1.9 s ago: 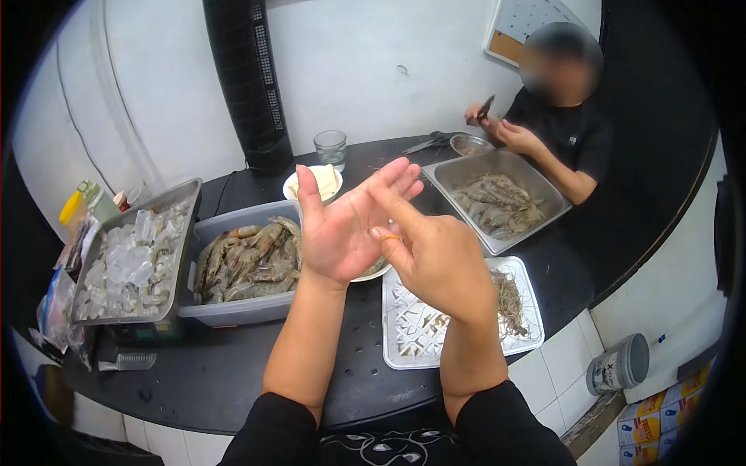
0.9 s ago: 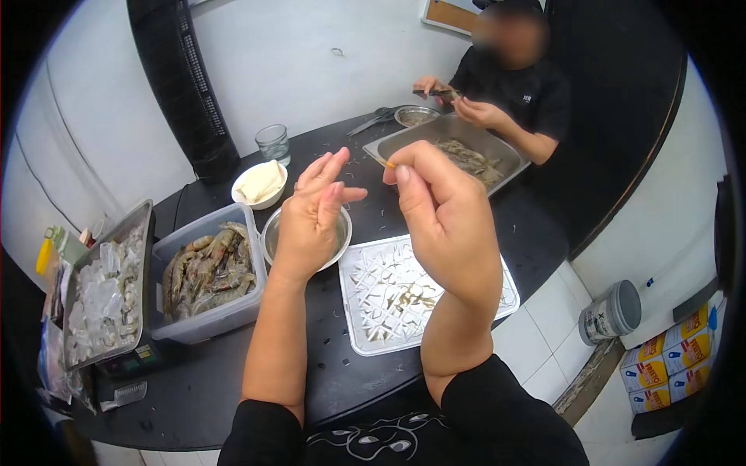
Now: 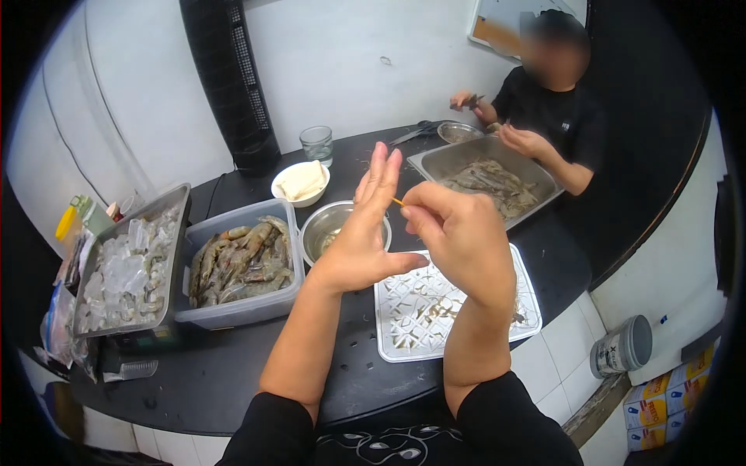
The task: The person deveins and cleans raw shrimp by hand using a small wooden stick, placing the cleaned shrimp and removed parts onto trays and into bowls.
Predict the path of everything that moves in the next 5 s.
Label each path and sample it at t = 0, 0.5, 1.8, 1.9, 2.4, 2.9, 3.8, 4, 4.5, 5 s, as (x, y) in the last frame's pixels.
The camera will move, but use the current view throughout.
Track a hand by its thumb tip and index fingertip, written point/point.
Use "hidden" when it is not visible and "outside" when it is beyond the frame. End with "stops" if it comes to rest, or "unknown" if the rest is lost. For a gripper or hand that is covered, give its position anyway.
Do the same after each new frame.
wooden toothpick: (399, 202) (394, 217) (498, 193) (499, 195) (462, 272) (456, 278) (452, 294) hidden hidden hidden
raw grey shrimp: hidden hidden (449, 315) (448, 315) (438, 287) (441, 283) (436, 297) (434, 296) (428, 304) (427, 304)
left hand: (422, 266)/(397, 152) (426, 264)/(397, 149) (427, 317)/(428, 305) (430, 319)/(429, 307) (433, 297)/(439, 268) (445, 292)/(437, 244) (411, 264)/(458, 297) (414, 273)/(451, 291) (407, 292)/(442, 297) (405, 287)/(442, 300)
right hand: (413, 211)/(412, 209) (415, 220)/(413, 217) (506, 211)/(503, 195) (508, 212)/(505, 198) (462, 280)/(466, 265) (457, 280)/(458, 273) (454, 299)/(451, 285) (463, 306)/(458, 285) (456, 320)/(447, 301) (453, 321)/(446, 302)

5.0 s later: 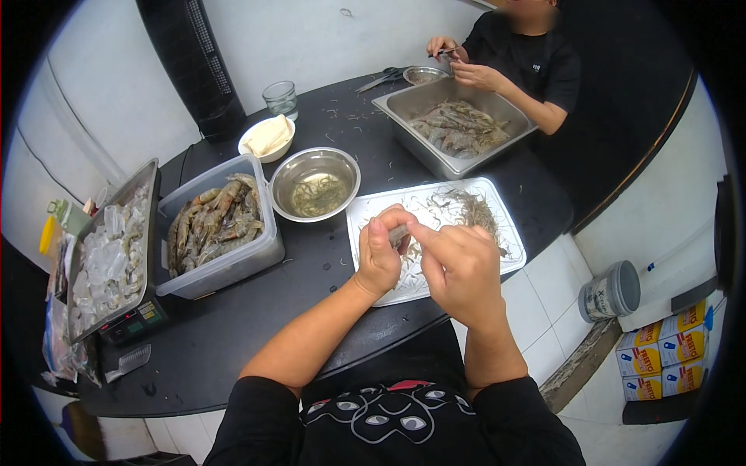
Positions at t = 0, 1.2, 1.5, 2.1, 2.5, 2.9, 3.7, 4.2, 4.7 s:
raw grey shrimp: (399, 235) (400, 234) (399, 233) (397, 234) (395, 232) (392, 227) (196, 201) hidden hidden
thin dark shrimp vein: hidden hidden hidden hidden (413, 209) (423, 198) (314, 162) (317, 166) hidden
left hand: (373, 217)/(415, 232) (379, 228)/(411, 223) (375, 223)/(415, 221) (365, 217)/(416, 217) (355, 215)/(415, 211) (356, 210)/(410, 206) (210, 181)/(201, 196) (208, 207)/(202, 202) (197, 195)/(190, 192)
right hand: (428, 250)/(417, 229) (410, 232)/(405, 215) (414, 227)/(401, 214) (421, 219)/(409, 208) (435, 209)/(424, 196) (453, 195)/(442, 183) (332, 144)/(323, 143) (329, 158)/(329, 157) (324, 167)/(325, 166)

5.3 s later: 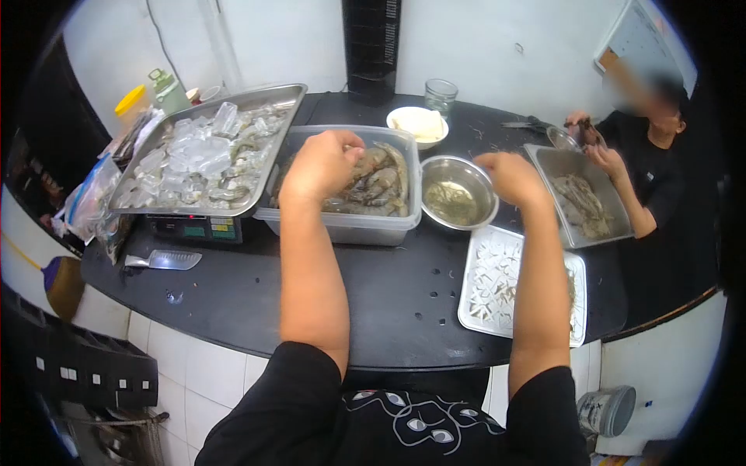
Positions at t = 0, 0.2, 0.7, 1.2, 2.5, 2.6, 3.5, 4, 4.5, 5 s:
left hand: (360, 151)/(357, 149) (366, 156)/(362, 152) (420, 170)/(416, 159) (523, 201)/(516, 181) (524, 214)/(527, 195) (525, 214)/(527, 196) (534, 186)/(569, 124) (530, 180)/(567, 128) (530, 179)/(560, 120) unknown
right hand: (493, 171)/(478, 163) (547, 191)/(534, 178) (609, 205)/(603, 182) (614, 215)/(608, 192) (601, 220)/(596, 196) (600, 220)/(595, 195) (552, 216)/(543, 209) (545, 214)/(540, 210) (539, 210)/(536, 215) (545, 214)/(540, 215)

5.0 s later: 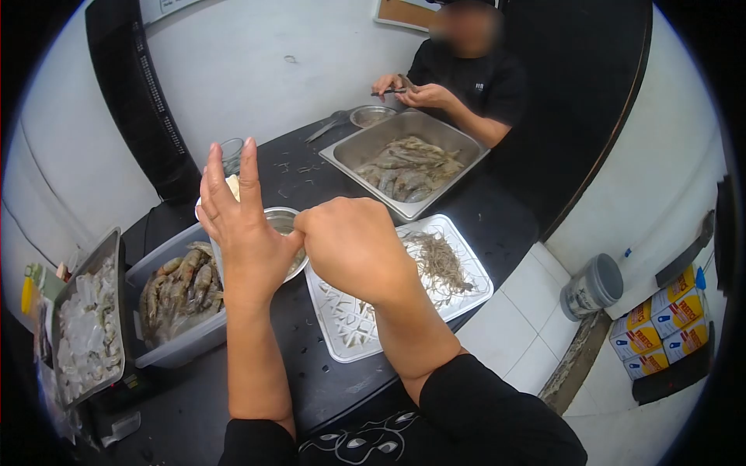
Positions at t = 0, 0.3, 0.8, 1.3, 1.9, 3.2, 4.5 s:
right hand: (314, 236)/(313, 238) (299, 248)/(302, 248) (299, 249)/(302, 253) (303, 245)/(306, 247) (290, 250)/(288, 248) (285, 232)/(284, 226) (369, 194)/(358, 179)

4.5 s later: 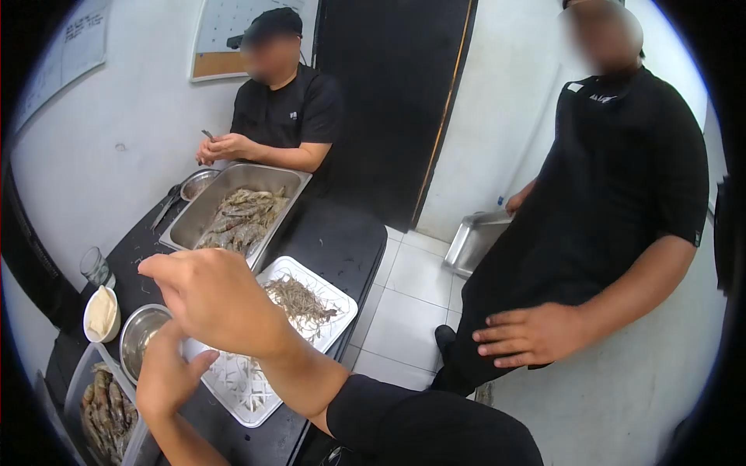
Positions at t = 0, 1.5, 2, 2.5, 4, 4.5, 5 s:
wooden toothpick: hidden hidden hidden hidden (263, 173) (251, 179) (227, 189)
left hand: (213, 360)/(197, 327) (151, 354)/(124, 309) (146, 333)/(131, 301) (139, 330)/(119, 296) (168, 332)/(153, 290) (161, 323)/(148, 287) (163, 324)/(152, 285)
right hand: (168, 281)/(156, 271) (170, 261)/(152, 246) (258, 199)/(245, 178) (256, 188)/(242, 173) (272, 182)/(260, 169) (261, 187)/(250, 175) (251, 198)/(235, 183)

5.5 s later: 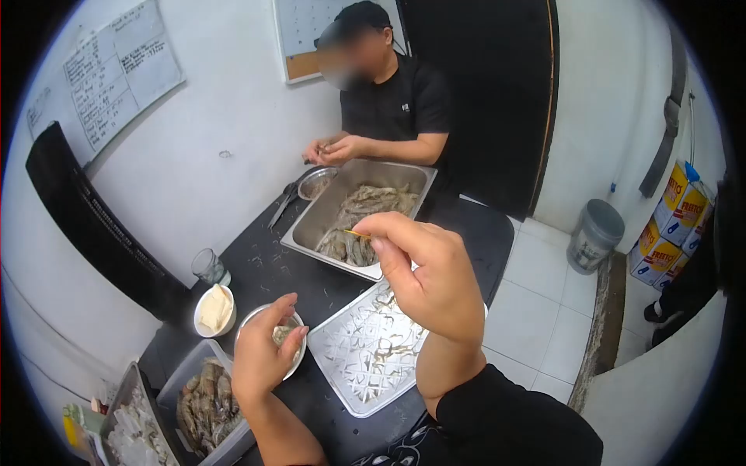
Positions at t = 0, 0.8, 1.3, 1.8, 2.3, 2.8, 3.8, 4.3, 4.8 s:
wooden toothpick: (357, 234) (357, 249) (379, 225) (370, 229) (387, 221) (411, 215) (340, 275) (329, 290) (326, 296)
left hand: (303, 334)/(291, 299) (309, 335)/(301, 303) (300, 331)/(291, 302) (333, 339)/(326, 311) (328, 341)/(323, 310) (323, 340)/(313, 308) (324, 345)/(314, 308) stops
right hand: (380, 237)/(364, 226) (375, 257)/(356, 248) (385, 241)/(371, 213) (381, 244)/(366, 218) (396, 236)/(384, 208) (421, 235)/(406, 207) (360, 279)/(346, 269) (354, 299)/(338, 283) (352, 300)/(337, 290)

